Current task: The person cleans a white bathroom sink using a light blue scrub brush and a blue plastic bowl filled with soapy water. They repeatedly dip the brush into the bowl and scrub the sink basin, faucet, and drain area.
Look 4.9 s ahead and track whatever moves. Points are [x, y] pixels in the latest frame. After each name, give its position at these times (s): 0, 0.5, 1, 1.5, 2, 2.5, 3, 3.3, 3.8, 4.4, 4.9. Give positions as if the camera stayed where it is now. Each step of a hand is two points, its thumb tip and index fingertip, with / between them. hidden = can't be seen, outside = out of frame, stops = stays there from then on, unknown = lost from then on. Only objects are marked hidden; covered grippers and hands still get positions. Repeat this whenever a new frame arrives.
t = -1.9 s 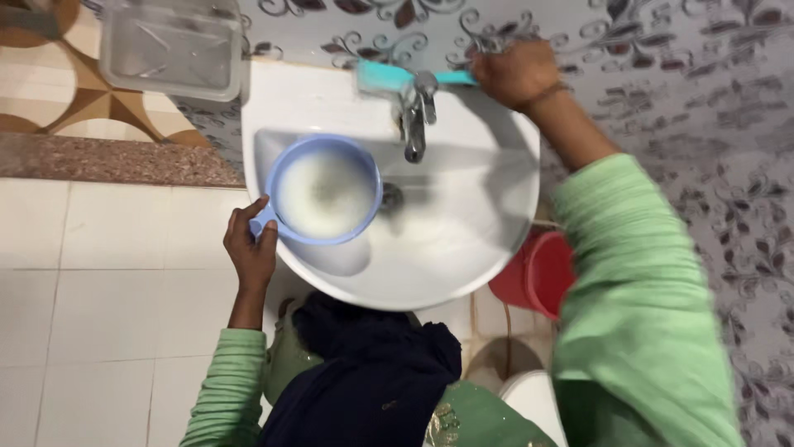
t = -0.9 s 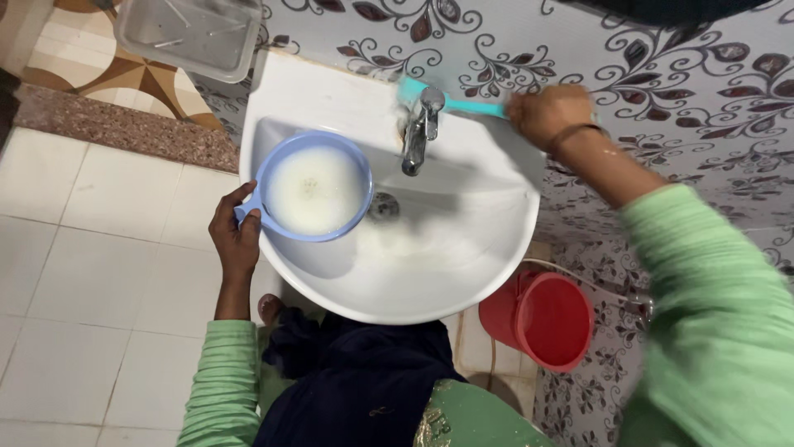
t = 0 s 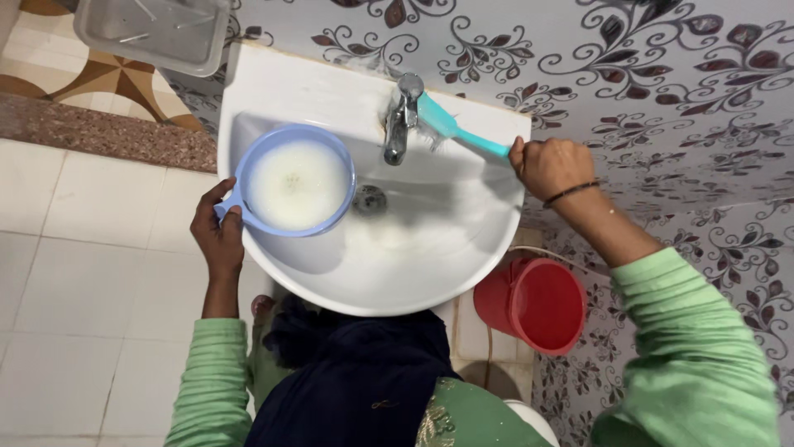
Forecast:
turquoise scrub brush: [464, 135] [441, 123] [451, 168] [457, 165] [445, 168] [440, 139] [464, 155] [457, 165] [442, 142] [438, 132] [451, 163]
right hand: [516, 137]/[536, 162] [480, 137]/[502, 164] [470, 202]/[499, 212] [475, 194]/[501, 200] [461, 204]/[480, 221] [458, 177]/[478, 193] [477, 185]/[500, 201] [475, 195]/[499, 211] [459, 173]/[480, 189] [454, 164]/[475, 180] [471, 195]/[492, 210]

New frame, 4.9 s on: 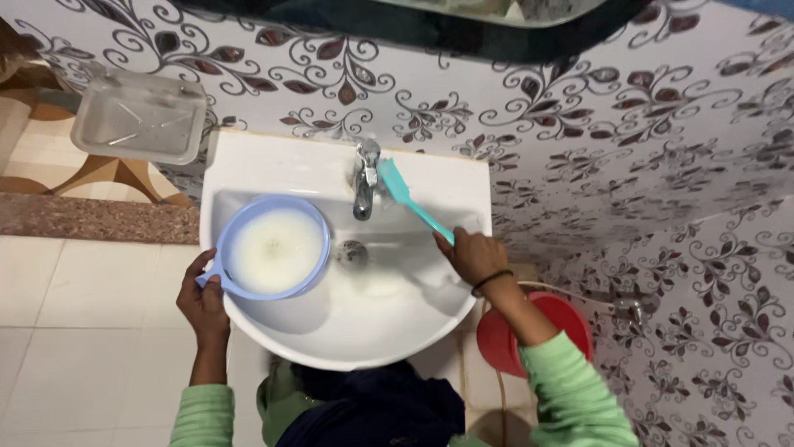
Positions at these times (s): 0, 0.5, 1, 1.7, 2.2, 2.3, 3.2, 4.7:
turquoise scrub brush: [416, 209] [425, 208] [413, 192] [414, 197] [428, 206] [431, 213] [411, 197] [395, 182]
right hand: [437, 236]/[462, 246] [439, 227]/[463, 236] [434, 218]/[457, 226] [432, 222]/[457, 231] [446, 232]/[473, 238] [453, 240]/[480, 244] [431, 228]/[455, 236] [415, 212]/[437, 222]

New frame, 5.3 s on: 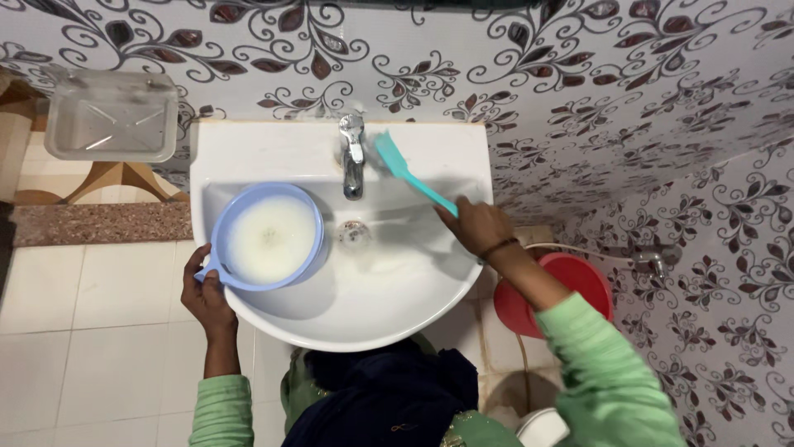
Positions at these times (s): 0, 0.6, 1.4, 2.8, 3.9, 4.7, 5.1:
turquoise scrub brush: [414, 181] [406, 180] [438, 151] [410, 167] [371, 252] [434, 253] [457, 275]
blue plastic bowl with handle: [268, 237] [269, 239] [266, 237] [262, 239] [251, 243] [252, 245] [266, 244]
left hand: [212, 269]/[207, 249] [213, 271]/[208, 251] [208, 270]/[203, 251] [201, 271]/[199, 252] [190, 285]/[189, 262] [196, 279]/[189, 253] [219, 273]/[204, 250]
right hand: [434, 208]/[459, 214] [428, 205]/[452, 211] [450, 167]/[489, 170] [440, 184]/[475, 180] [404, 272]/[409, 262] [448, 297]/[456, 280] [473, 321]/[479, 303]

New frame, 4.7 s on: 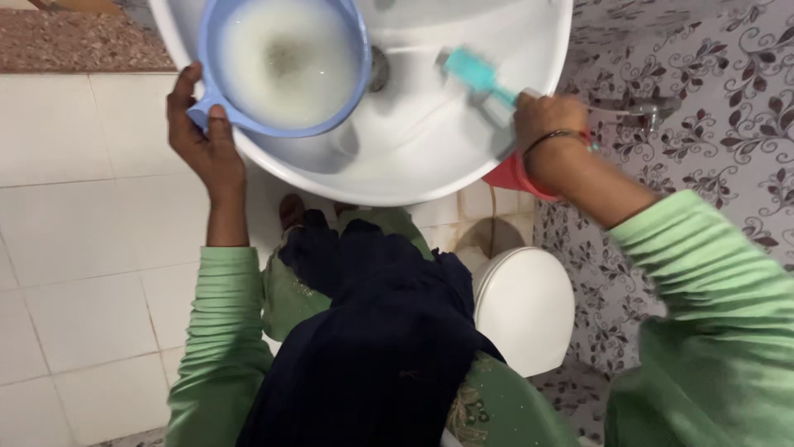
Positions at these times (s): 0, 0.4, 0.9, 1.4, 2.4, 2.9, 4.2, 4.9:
turquoise scrub brush: [499, 89] [525, 116] [498, 106] [464, 98] [456, 51] [392, 58] [389, 78] [337, 92]
blue plastic bowl with handle: [284, 60] [301, 60] [308, 63] [305, 56] [314, 63] [326, 78] outside [204, 3]
left hand: [218, 101]/[195, 65] [240, 98]/[216, 61] [246, 103]/[225, 65] [241, 99]/[223, 63] [250, 119]/[238, 77] [256, 115]/[235, 110] outside/[35, 26] outside/[32, 5]
right hand: [512, 142]/[519, 124] [539, 167]/[545, 148] [503, 136]/[512, 129] [470, 143]/[471, 126] [460, 58]/[471, 60] [393, 61]/[404, 47] [399, 94]/[415, 85] [371, 124]/[382, 122]

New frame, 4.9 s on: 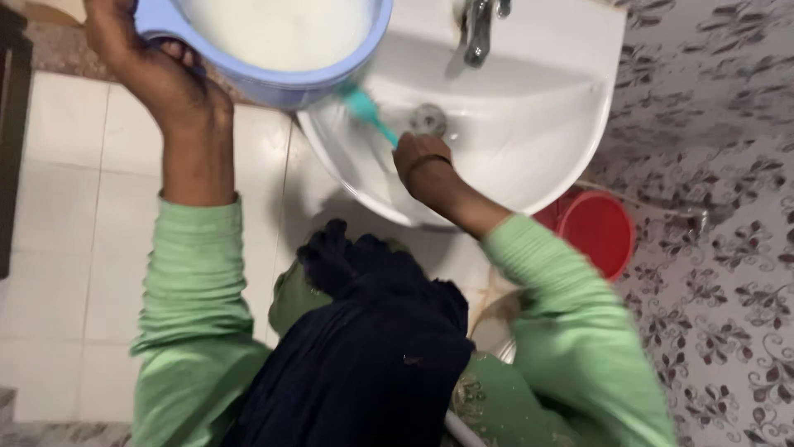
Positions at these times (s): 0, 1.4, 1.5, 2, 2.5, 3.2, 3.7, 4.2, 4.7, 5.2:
turquoise scrub brush: [380, 125] [404, 145] [406, 146] [425, 139] [445, 132] [519, 120] [474, 120] [447, 167] [420, 206] [438, 207]
blue plastic bowl with handle: [279, 25] [293, 56] [287, 46] [320, 73] [334, 56] [342, 62] [359, 72] stops
left hand: outside [179, 51]/[208, 76] [179, 49]/[209, 72] [214, 53]/[242, 79] [260, 59]/[276, 66] [276, 82]/[281, 99] [272, 88]/[275, 102] [272, 80]/[267, 96] [266, 95]/[262, 96] [262, 81]/[266, 78]
right hand: [402, 160]/[414, 161] [431, 163]/[431, 158] [440, 185]/[438, 179] [449, 160]/[449, 156] [469, 175]/[469, 169] [522, 166]/[526, 154] [495, 152]/[500, 144] [471, 195]/[482, 191] [457, 229]/[463, 228] [498, 250]/[506, 232]

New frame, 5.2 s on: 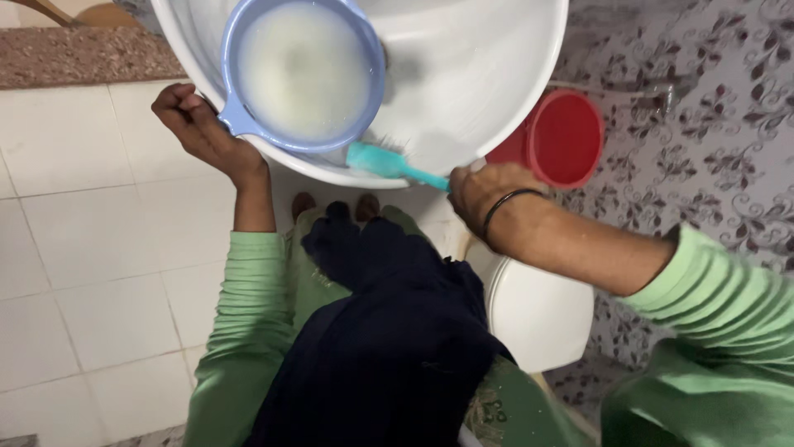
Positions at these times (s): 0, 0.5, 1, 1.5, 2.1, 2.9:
turquoise scrub brush: [413, 174] [405, 161] [409, 85] [414, 91] [418, 113] [406, 94]
blue plastic bowl with handle: [304, 72] [304, 72] [304, 72] [269, 85] [290, 61] [288, 58]
left hand: [188, 99]/[191, 92] [198, 97]/[197, 88] [277, 128]/[227, 102] [183, 56]/[179, 11] [211, 18]/outside [226, 41]/[196, 5]
right hand: [482, 199]/[486, 179] [465, 184]/[469, 172] [458, 106]/[440, 72] [463, 101]/[455, 88] [463, 124]/[453, 112] [443, 125]/[427, 102]

